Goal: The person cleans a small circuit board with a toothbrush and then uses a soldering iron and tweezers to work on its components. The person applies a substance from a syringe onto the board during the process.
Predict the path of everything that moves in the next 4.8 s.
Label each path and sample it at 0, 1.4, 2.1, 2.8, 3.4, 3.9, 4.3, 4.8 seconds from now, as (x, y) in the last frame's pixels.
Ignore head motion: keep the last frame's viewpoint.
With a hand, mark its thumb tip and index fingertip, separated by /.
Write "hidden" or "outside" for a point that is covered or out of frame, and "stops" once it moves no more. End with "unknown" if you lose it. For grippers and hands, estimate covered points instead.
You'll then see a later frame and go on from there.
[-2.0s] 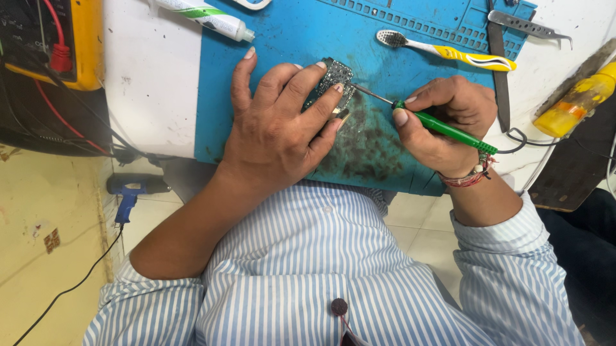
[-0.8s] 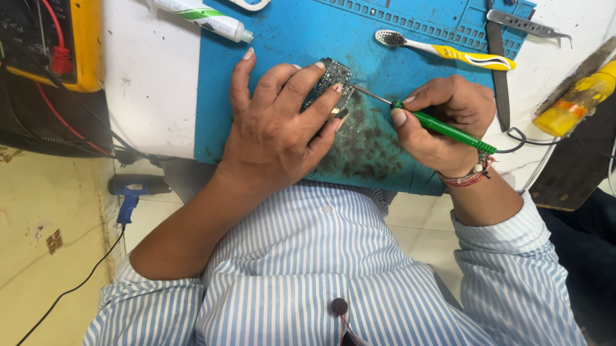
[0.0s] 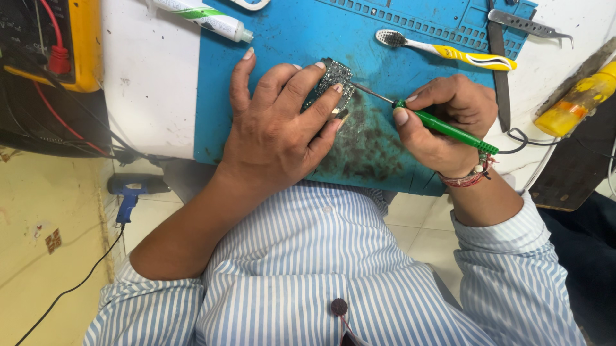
green soldering iron: (434, 124) (455, 101) (551, 68) (559, 53) (488, 79) (446, 88) (438, 89) (452, 79)
syringe with white and green label: (196, 12) (196, 12) (211, 17) (255, 67) (313, 96) (317, 97) (318, 98) (307, 87)
curved metal tweezers: (527, 26) (527, 26) (527, 26) (536, 21) (509, 86) (450, 89) (442, 89) (449, 80)
left hand: (334, 123)/(330, 93) (337, 125)/(327, 77) (188, 66)/(188, 16) (249, 74)/(245, 48) (299, 104)/(310, 74) (302, 104)/(314, 73) (302, 105)/(314, 75) (289, 92)/(297, 61)
right hand: (401, 111)/(416, 104) (436, 85)/(443, 76) (525, 36)/(567, 7) (555, 53)/(555, 30) (437, 89)/(462, 56) (404, 89)/(417, 76) (397, 88)/(410, 75) (421, 79)/(430, 65)

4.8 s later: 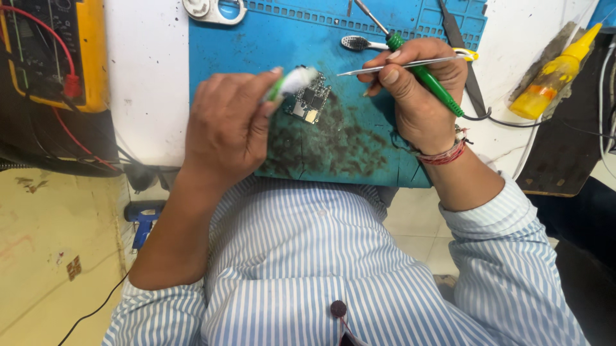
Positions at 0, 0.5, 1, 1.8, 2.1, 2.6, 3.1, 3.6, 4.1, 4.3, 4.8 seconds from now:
green soldering iron: (416, 69) (406, 77) (402, 79) (395, 80) (406, 75) (399, 98) (405, 97) (404, 96) (399, 120) stops
syringe with white and green label: (279, 89) (284, 94) (284, 95) (287, 97) (275, 82) (216, 56) stops
curved metal tweezers: (399, 65) (398, 72) (395, 76) (391, 76) (405, 69) (380, 101) (345, 85) (267, 83) (278, 89) stops
left hand: (268, 98)/(271, 69) (279, 102)/(282, 76) (279, 102)/(283, 81) (270, 103)/(279, 91) (255, 95)/(261, 79) (325, 113)/(329, 94) (315, 98)/(323, 71) (295, 85)/(284, 82) (308, 88)/(294, 89) stops
right hand: (388, 73)/(394, 59) (372, 78)/(379, 65) (365, 82)/(370, 71) (363, 84)/(369, 73) (374, 77)/(380, 66) (352, 102)/(374, 84) (373, 124)/(381, 73) (382, 80)/(390, 63) (370, 107)/(386, 102) (369, 107)/(386, 104) (365, 105)/(384, 102)

